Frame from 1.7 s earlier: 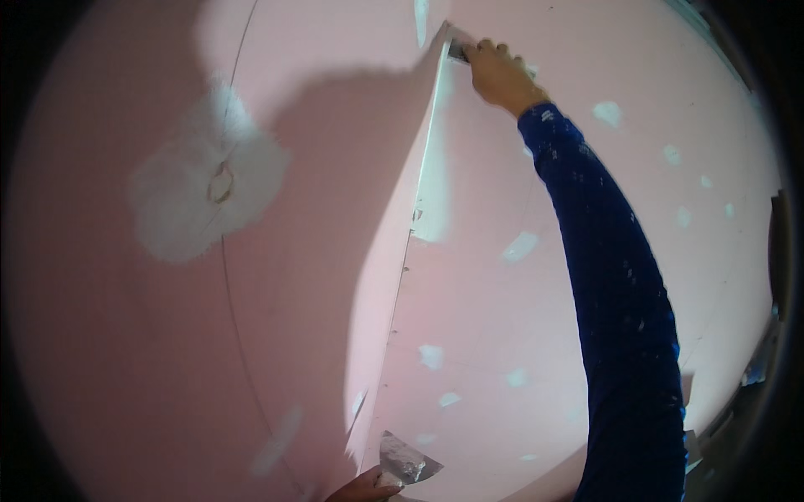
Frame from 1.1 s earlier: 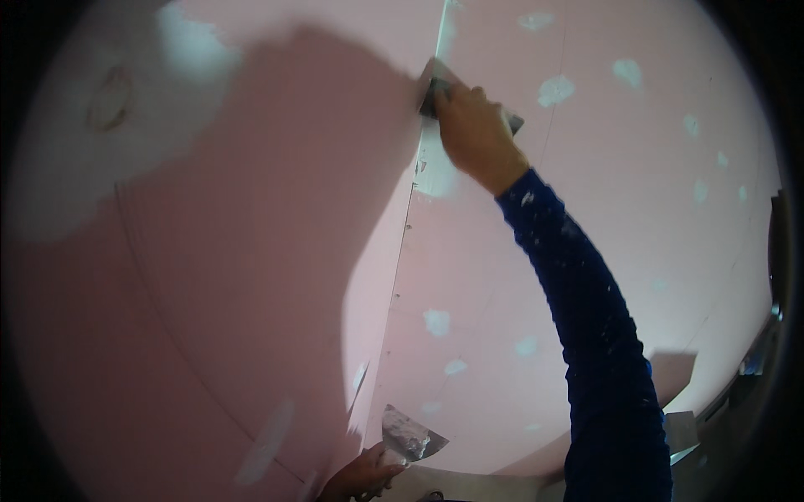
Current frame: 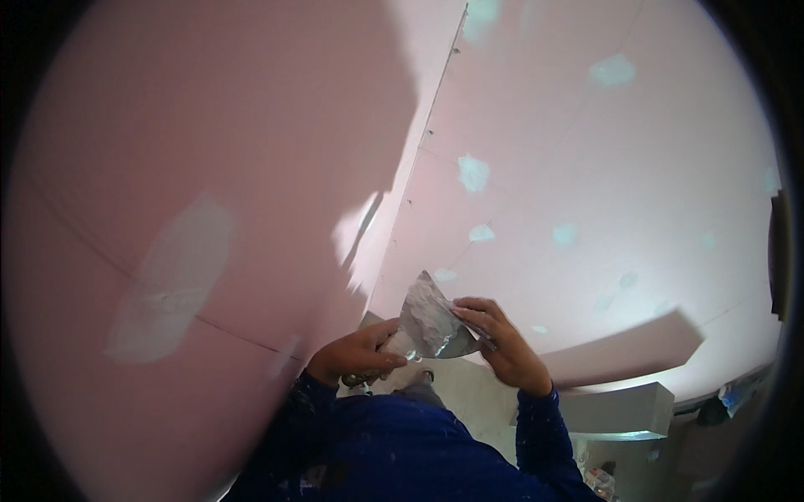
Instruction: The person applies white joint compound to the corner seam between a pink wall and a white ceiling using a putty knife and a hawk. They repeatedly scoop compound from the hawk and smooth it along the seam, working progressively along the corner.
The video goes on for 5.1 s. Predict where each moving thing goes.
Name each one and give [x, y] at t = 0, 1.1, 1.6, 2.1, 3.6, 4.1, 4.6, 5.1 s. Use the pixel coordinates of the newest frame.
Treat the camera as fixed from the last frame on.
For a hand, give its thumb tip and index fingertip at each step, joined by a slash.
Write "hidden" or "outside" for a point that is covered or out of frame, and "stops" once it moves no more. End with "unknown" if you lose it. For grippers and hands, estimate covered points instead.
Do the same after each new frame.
dark rectangular metal scraper: [470, 323] [510, 326] [505, 317] [533, 279] [496, 80] [491, 287] [481, 318] [436, 300]
left hand: [406, 359]/[415, 329] [412, 366]/[420, 339] [408, 364]/[422, 341] [416, 360]/[416, 347] [405, 369]/[408, 348] [403, 360]/[410, 335] [405, 363]/[414, 339] [417, 357]/[423, 332]
right hand: [477, 343]/[451, 308] [514, 355]/[484, 350] [510, 347]/[480, 348] [548, 283]/[530, 256] [472, 88]/[475, 48] [504, 307]/[476, 273] [482, 336]/[481, 316] [457, 312]/[442, 299]

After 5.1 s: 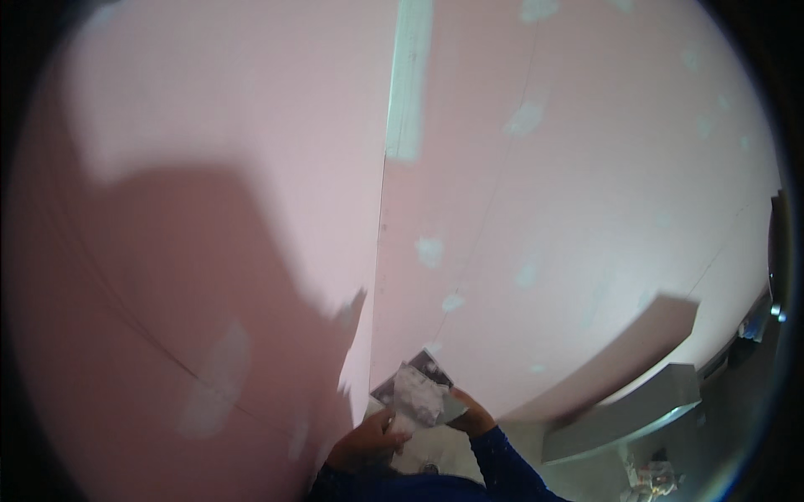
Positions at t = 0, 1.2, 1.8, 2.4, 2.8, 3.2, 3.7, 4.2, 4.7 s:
putty knife with handle: [415, 402] [419, 400] [385, 415] [400, 395] [406, 396] [405, 393] [414, 397] [412, 398] [394, 383]
dark rectangular metal scraper: [420, 384] [420, 387] [375, 394] [397, 379] [403, 379] [493, 357] [472, 366] [457, 372] [467, 322]
left hand: [414, 437]/[414, 414] [415, 434]/[414, 412] [398, 430]/[394, 415] [396, 427]/[393, 408] [395, 428]/[396, 412] [394, 419]/[400, 401] [396, 417]/[407, 406] [394, 418]/[401, 411] [382, 406]/[388, 395]
right hand: [441, 390]/[426, 381] [458, 69]/[453, 98] [426, 190]/[403, 211] [496, 312]/[490, 331] [438, 385]/[416, 385] [510, 356]/[503, 345] [480, 392]/[452, 388] [468, 393]/[447, 398] [473, 313]/[460, 307]

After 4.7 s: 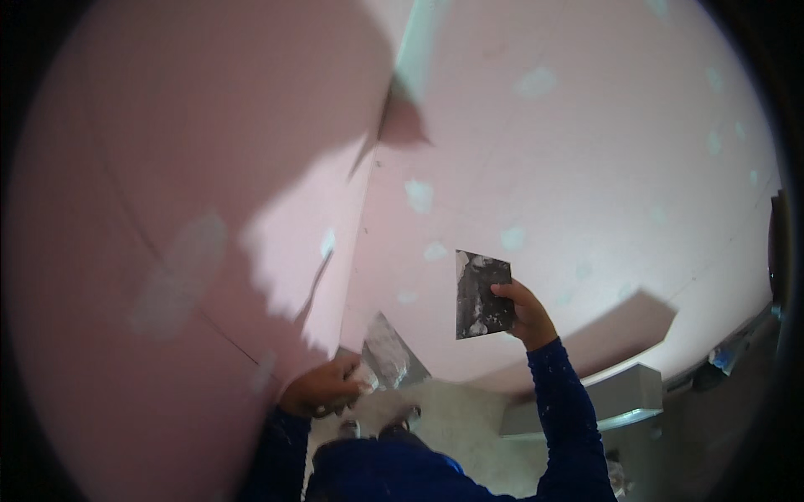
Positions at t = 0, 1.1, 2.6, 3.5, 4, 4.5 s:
putty knife with handle: [384, 360] [389, 365] [393, 367] [398, 358] [390, 320] [386, 283]
dark rectangular metal scraper: [484, 294] [426, 148] [438, 129] hidden hidden hidden
left hand: [370, 390]/[375, 373] [375, 398]/[378, 380] [383, 398]/[381, 379] [383, 389]/[391, 376] [390, 372]/[390, 350] [377, 341]/[376, 323]
right hand: [494, 284]/[476, 273] [405, 164]/[409, 129] [408, 139]/[417, 107] unknown

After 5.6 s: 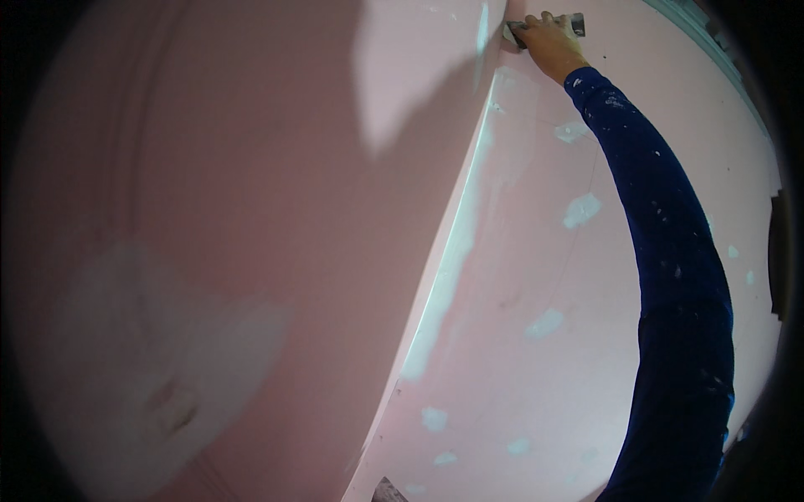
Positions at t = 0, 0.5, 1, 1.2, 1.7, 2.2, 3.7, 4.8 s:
putty knife with handle: [387, 492] [388, 491] [393, 487] [391, 490] [389, 489] [390, 488] outside outside
dark rectangular metal scraper: [545, 29] [547, 38] [540, 38] [535, 53] [554, 41] [544, 24] [538, 117] outside
right hand: [536, 38]/[523, 30] [539, 45]/[518, 25] [545, 46]/[528, 34] [546, 60]/[524, 45] [547, 49]/[527, 29] [547, 32]/[530, 17] [516, 122]/[520, 102] outside

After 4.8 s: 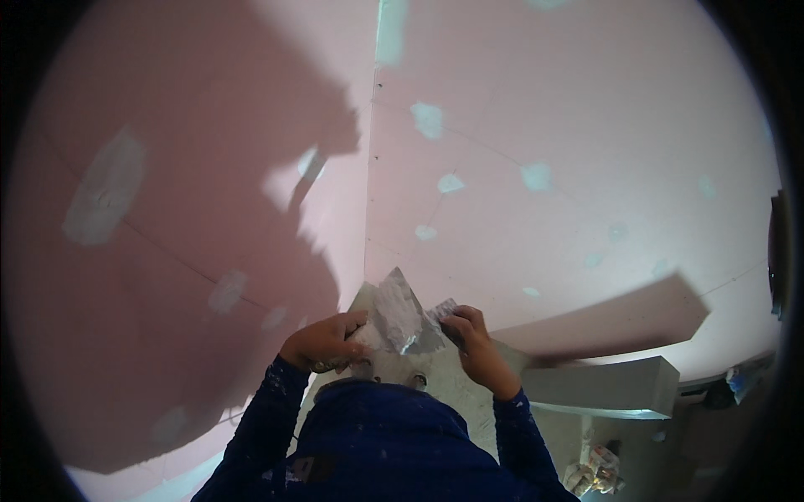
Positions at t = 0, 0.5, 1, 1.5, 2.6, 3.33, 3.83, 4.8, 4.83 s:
putty knife with handle: [394, 319] [394, 325] [323, 312] [314, 315] [321, 317] [322, 321] stops
dark rectangular metal scraper: [442, 316] [437, 285] [396, 278] [354, 173] [370, 184] [359, 203] [374, 182] [384, 182] [384, 183]
left hand: [372, 350]/[381, 330] [367, 345]/[383, 333] [311, 343]/[319, 323] [306, 347]/[310, 334] [311, 350]/[313, 337] stops
right hand: [466, 345]/[445, 318] [433, 275]/[415, 270] [404, 276]/[395, 273] [366, 182]/[357, 172] [375, 180]/[366, 169] [369, 201]/[359, 193] [379, 179]/[372, 168] [384, 193]/[390, 194] [385, 194]/[390, 194]

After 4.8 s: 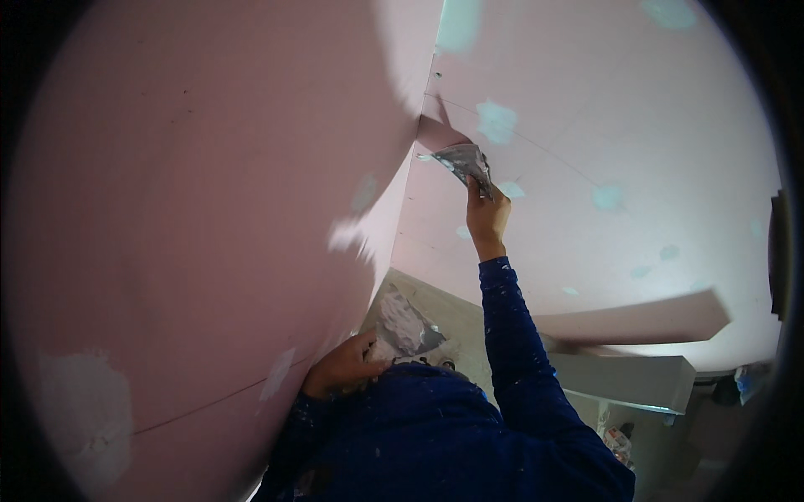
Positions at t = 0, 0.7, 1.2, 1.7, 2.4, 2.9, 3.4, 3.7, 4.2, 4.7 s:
putty knife with handle: [402, 328] [401, 325] [402, 324] [402, 324] [405, 324] [404, 324] [406, 316] [410, 316] [425, 327] [630, 225]
dark rectangular metal scraper: [466, 167] [436, 178] [448, 168] [454, 161] [415, 183] [410, 193] [506, 225] [518, 288] [476, 368] [441, 346]
left hand: [390, 364]/[392, 343] [394, 359]/[392, 340] [396, 359]/[395, 340] [394, 357]/[389, 343] [395, 360]/[396, 336] [395, 359]/[393, 331] [397, 358]/[391, 329] [392, 359]/[399, 324] [397, 372]/[406, 334] [601, 292]/[592, 229]
right hand: [469, 179]/[472, 180] [449, 178]/[438, 169] [455, 170]/[447, 158] [459, 158]/[450, 145] [423, 172]/[418, 166] [420, 177]/[410, 168] [490, 246]/[483, 222] [533, 298]/[523, 279] [476, 376]/[473, 362] [452, 360]/[441, 344]

